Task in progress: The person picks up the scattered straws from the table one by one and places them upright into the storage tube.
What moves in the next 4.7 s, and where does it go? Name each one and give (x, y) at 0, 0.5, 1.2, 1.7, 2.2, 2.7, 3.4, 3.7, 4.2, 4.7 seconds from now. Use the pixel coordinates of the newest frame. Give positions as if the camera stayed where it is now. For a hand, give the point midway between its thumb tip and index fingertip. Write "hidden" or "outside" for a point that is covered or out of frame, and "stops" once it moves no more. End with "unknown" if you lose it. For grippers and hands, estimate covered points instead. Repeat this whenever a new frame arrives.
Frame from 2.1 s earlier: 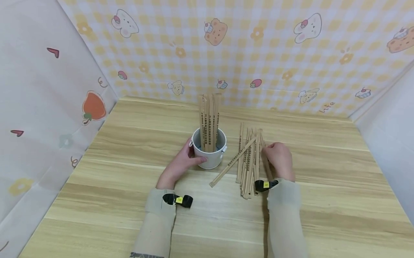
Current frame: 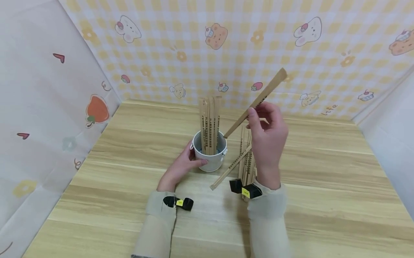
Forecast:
straw in brown paper wrapper: (256, 103) (237, 111) (221, 122) (217, 125) (217, 126) hidden hidden hidden hidden hidden
right hand: (251, 106) (235, 110) (218, 123) (216, 127) (224, 126) (249, 131) (265, 142) (262, 147) (260, 151) (259, 154)

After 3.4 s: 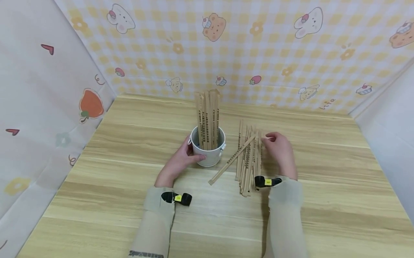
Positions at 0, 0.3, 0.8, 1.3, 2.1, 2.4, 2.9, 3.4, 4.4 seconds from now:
straw in brown paper wrapper: (260, 158) (260, 158) (259, 159) (259, 160) (261, 153) (262, 136) (265, 105) (252, 100) (220, 118)
right hand: (263, 137) (260, 142) (258, 147) (258, 150) (259, 140) (260, 125) (262, 105) (247, 102) (218, 118)

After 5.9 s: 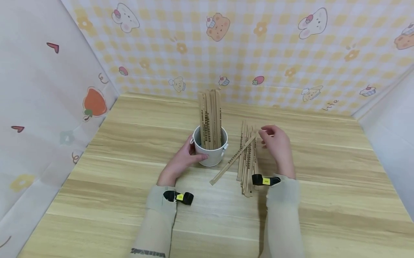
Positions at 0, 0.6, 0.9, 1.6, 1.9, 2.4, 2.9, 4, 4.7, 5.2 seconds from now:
straw in brown paper wrapper: (256, 158) (256, 158) (255, 159) (256, 158) (257, 157) (263, 149) (270, 117) (247, 103) (223, 118) (220, 120)
right hand: (259, 129) (256, 141) (253, 143) (255, 144) (257, 143) (265, 131) (271, 109) (243, 102) (220, 119) (219, 123)

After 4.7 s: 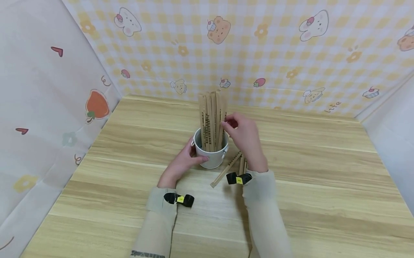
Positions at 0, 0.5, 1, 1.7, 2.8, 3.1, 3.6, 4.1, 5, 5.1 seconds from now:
straw in brown paper wrapper: (234, 160) (234, 160) (234, 160) (234, 160) (229, 159) (232, 159) (235, 160) (244, 136) (247, 110) (241, 114)
right hand: (221, 122) (220, 125) (235, 126) (259, 131) (236, 150) (237, 151) (240, 148) (254, 114) (246, 100) (243, 101)

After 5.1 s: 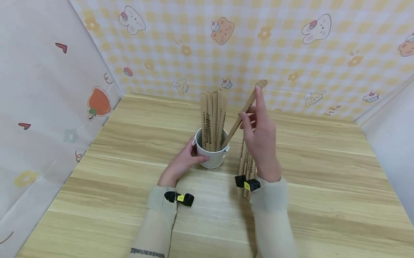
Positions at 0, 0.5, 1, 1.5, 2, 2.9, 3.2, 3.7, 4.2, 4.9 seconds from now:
straw in brown paper wrapper: (243, 115) (232, 119) (226, 121) stops
straw in brown paper wrapper: hidden hidden hidden hidden (257, 158) (255, 158) (256, 158) (259, 156) (264, 137) (280, 106)
right hand: (246, 101) (233, 107) (227, 112) (247, 113) (262, 134) (254, 147) (256, 147) (261, 147) (267, 127) (281, 108)

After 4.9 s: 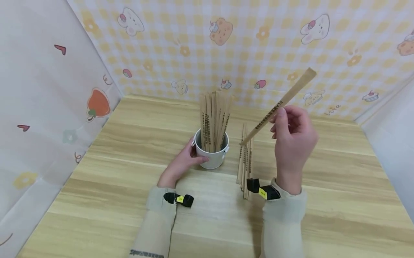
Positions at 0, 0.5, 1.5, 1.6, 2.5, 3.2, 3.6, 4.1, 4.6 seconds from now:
straw in brown paper wrapper: (278, 107) (270, 105) (234, 115) (231, 118) (225, 122) stops
right hand: (279, 109) (269, 108) (235, 116) (232, 118) (226, 126) (244, 127) (252, 133) (252, 144) (250, 149)

